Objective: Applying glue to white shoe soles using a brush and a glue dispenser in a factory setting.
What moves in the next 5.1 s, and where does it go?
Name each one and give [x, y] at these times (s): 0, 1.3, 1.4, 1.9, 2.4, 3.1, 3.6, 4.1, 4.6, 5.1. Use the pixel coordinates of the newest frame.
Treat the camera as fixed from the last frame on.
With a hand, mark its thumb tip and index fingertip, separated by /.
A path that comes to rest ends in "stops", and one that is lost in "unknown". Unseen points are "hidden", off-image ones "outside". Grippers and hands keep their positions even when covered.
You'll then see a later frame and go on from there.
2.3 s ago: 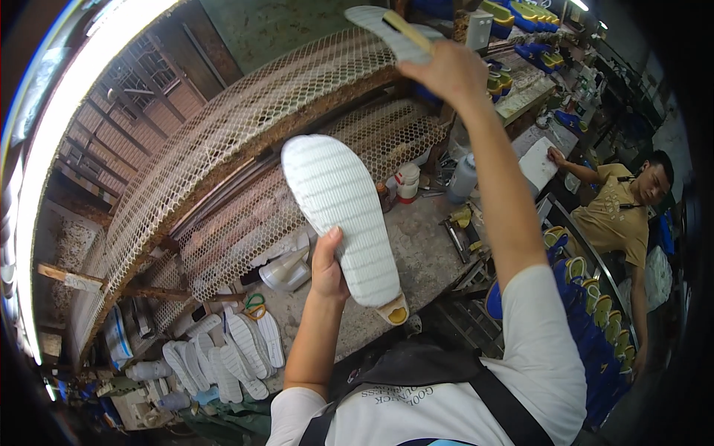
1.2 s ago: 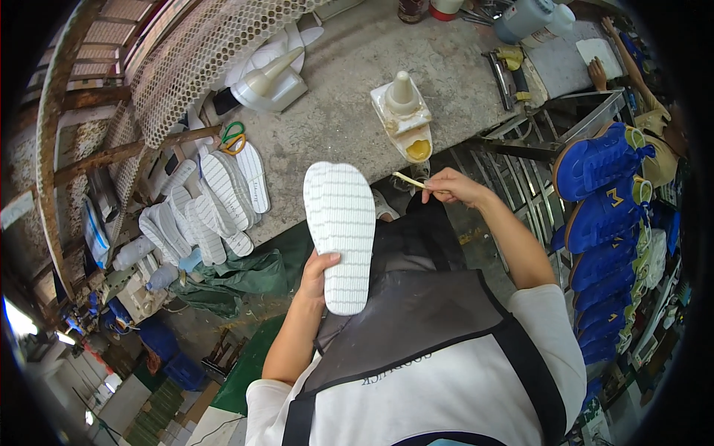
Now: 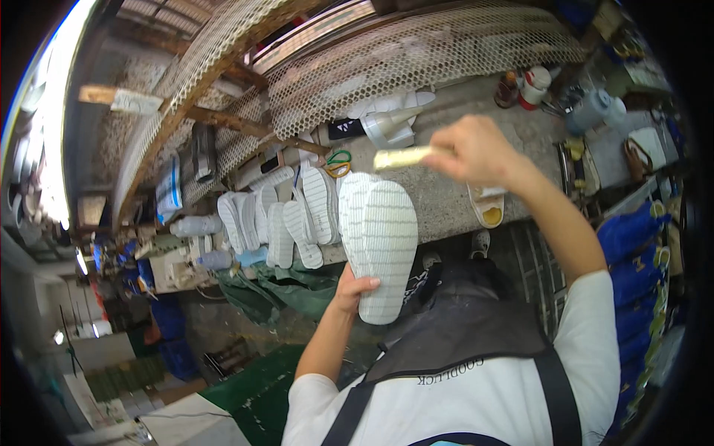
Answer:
yellow-handled glue brush: [406, 157] hidden hidden [492, 222] [463, 177] [433, 163] [380, 220] [503, 117] [585, 23] [493, 220]
stack of white soles: [380, 245] [488, 70] [473, 112] [425, 266] [429, 234] [381, 255] [370, 213] [411, 55] [442, 150] [414, 261]
left hand: [378, 275]/[383, 235] [489, 91]/[486, 69] [465, 149]/[490, 120] [418, 285]/[429, 267] [421, 255]/[437, 234] [370, 300]/[390, 259] [356, 227]/[380, 202] [451, 72]/[431, 51] [447, 179]/[449, 155] [404, 276]/[422, 266]

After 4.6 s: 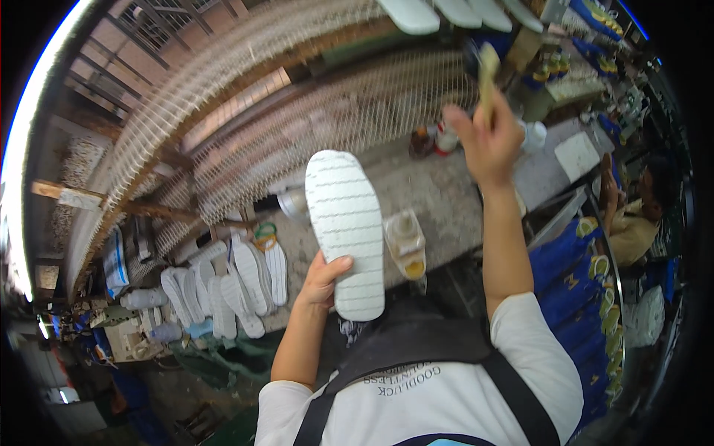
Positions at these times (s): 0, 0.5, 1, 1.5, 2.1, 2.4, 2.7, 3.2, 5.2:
yellow-handled glue brush: [486, 80] [420, 270] [361, 282] [340, 257] [301, 279] [359, 284] [379, 213] outside [296, 333]
stack of white soles: [347, 232] [342, 324] [336, 299] [309, 315] [303, 309] [295, 262] [293, 190] [305, 74] [296, 360]
white striped sole: hidden hidden hidden hidden hidden hidden [307, 181] outside hidden
left hand: [351, 260]/[356, 233] [334, 340]/[351, 327] [331, 309]/[350, 292] [301, 341]/[317, 309] [297, 335]/[305, 307] [285, 260]/[298, 244] [306, 200]/[310, 172] [307, 72]/[320, 61] [299, 390]/[305, 357]
right hand: [447, 111]/[463, 89] [426, 276]/[432, 276] [382, 310]/[389, 308] [359, 246]/[369, 249] [325, 277]/[338, 264] [357, 316]/[364, 283] [366, 255]/[389, 214] [349, 39]/[404, 25] [318, 332]/[330, 320]

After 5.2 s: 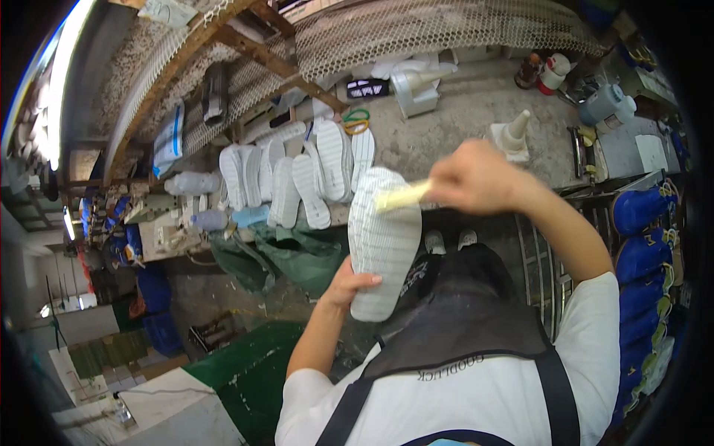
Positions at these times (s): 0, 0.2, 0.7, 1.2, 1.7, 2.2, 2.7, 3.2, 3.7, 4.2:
yellow-handled glue brush: [403, 196] [414, 136] [475, 138] outside [513, 164] [503, 196] [461, 252] [438, 152] [377, 112] [402, 110]
stack of white soles: [383, 242] [390, 224] [389, 139] outside [389, 146] [422, 221] [444, 168] [400, 192] [361, 179] [328, 77]
left hand: [379, 279]/[390, 243] [390, 259]/[391, 223] [391, 136]/[400, 123] [417, 17]/[418, 6] [380, 161]/[392, 154] [417, 230]/[424, 225] [446, 174]/[452, 168] [387, 216]/[407, 190] [361, 213]/[368, 187] [343, 87]/[342, 71]
right hand: [434, 196]/[445, 189] [443, 133]/[457, 131] [472, 190]/[476, 152] outside [518, 176]/[518, 184] [509, 203]/[513, 210] [490, 247]/[498, 241] [463, 143]/[464, 145] [405, 113]/[420, 108] [391, 152]/[415, 108]

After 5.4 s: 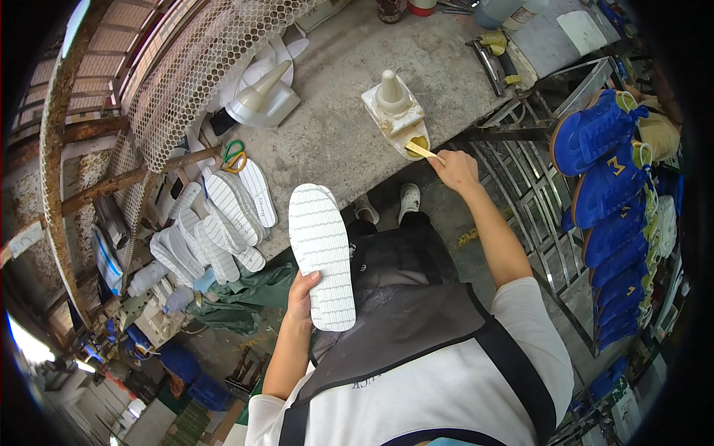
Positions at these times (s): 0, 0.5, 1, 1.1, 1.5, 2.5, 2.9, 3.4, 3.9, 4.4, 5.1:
yellow-handled glue brush: [422, 151] [365, 185] [309, 269] [298, 270] [237, 139] [195, 204] [60, 68] [423, 156] [390, 186] [329, 323] [236, 158]
stack of white soles: [322, 256] [322, 229] [246, 187] [236, 195] [255, 240] [127, 206] [151, 184] [308, 258] [330, 237] [253, 235] [254, 258]
white striped sole: hidden hidden hidden hidden hidden [127, 194] [59, 58] hidden hidden hidden hidden
left hand: [317, 276]/[326, 253] [318, 253]/[325, 229] [230, 182]/[255, 161] [219, 201]/[243, 176] [247, 267]/[255, 231] [130, 220]/[132, 185] [148, 207]/[160, 169] [301, 276]/[313, 257] [323, 256]/[331, 236] [238, 233]/[256, 208] [257, 285]/[254, 253]
right hand: [431, 159]/[441, 163] [392, 188]/[393, 193] [328, 266]/[337, 254] [316, 273]/[329, 259] [253, 129]/[281, 119] [208, 252]/[203, 196] [66, 108]/[91, 26] [433, 166]/[439, 168] [412, 191]/[412, 199] [338, 282]/[344, 272] [251, 156]/[272, 143]

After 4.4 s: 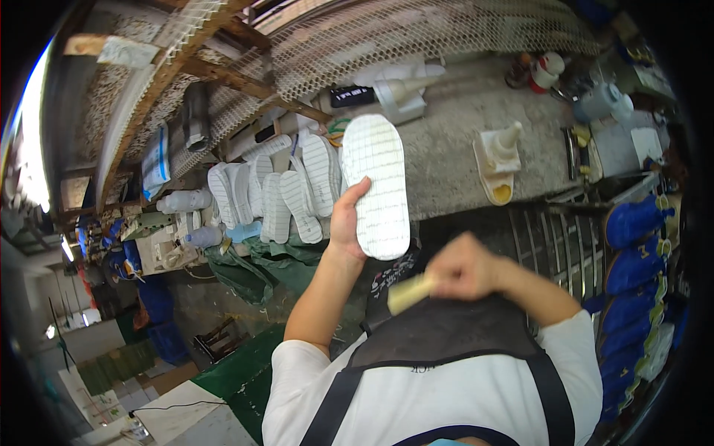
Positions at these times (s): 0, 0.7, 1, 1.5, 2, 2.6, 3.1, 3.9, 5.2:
yellow-handled glue brush: [411, 293] [388, 117] [333, 215] [347, 137] [294, 2] [497, 193] [458, 269] [346, 188] [188, 10]
stack of white soles: [376, 186] [351, 213] [312, 174] [255, 112] [306, 129] [411, 250] [440, 202] [339, 266] [265, 128]
white striped sole: hidden hidden hidden [250, 105] outside stops
left hand: [366, 177]/[388, 166] [346, 237]/[349, 209] [306, 187]/[324, 169] [262, 127]/[269, 104] [272, 149]/[328, 125] [408, 262]/[409, 251] [443, 213]/[449, 199] [335, 300]/[345, 274] [237, 139]/[275, 105]
right hand: [439, 255]/[444, 250] [408, 122]/[423, 123] [357, 216]/[373, 206] [335, 181]/[352, 130] [290, 56]/outside [503, 201]/[507, 206] [488, 262]/[497, 255] [388, 185]/[405, 180] [197, 43]/outside

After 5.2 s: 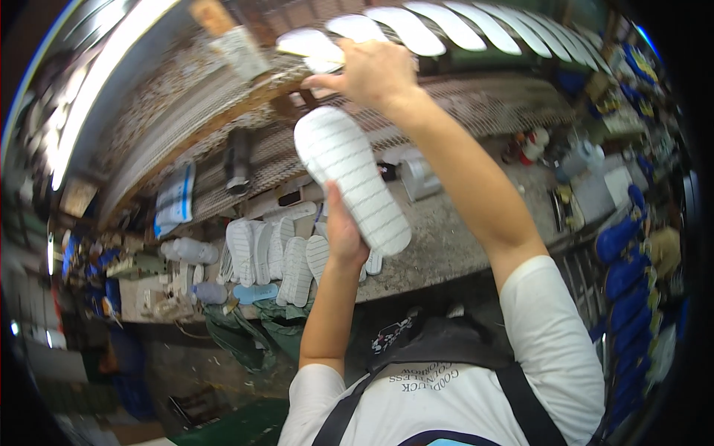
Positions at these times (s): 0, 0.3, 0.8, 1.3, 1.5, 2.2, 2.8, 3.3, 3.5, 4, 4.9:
yellow-handled glue brush: [310, 54] [456, 238] [495, 260] [470, 308] [461, 325] [425, 212] [527, 243] [543, 250] [530, 249] [496, 259] [490, 321]
stack of white soles: [351, 178] [380, 262] [429, 286] [442, 238] [417, 242] [378, 290] [496, 160] [521, 90] [515, 124] [467, 295] [454, 234]
white striped sole: hidden hidden hidden hidden hidden hidden [489, 162] [539, 97] hidden hidden hidden
left hand: [329, 181]/[358, 162] [368, 271]/[380, 261] [426, 290]/[424, 287] [440, 230]/[445, 229] [410, 235]/[423, 227] [375, 317]/[376, 298] [499, 156]/[491, 155] [527, 84]/[520, 84] [515, 111]/[514, 124] [466, 294]/[465, 296] [449, 236]/[459, 228]
right hand: [311, 85]/[348, 57] [468, 251]/[469, 251] [504, 269]/[504, 278] [490, 300]/[495, 294] [475, 321]/[476, 317] [434, 227]/[445, 228] [534, 252]/[535, 257] [550, 257]/[548, 267] [539, 258]/[539, 266] [503, 265]/[505, 269] [506, 284]/[507, 284]

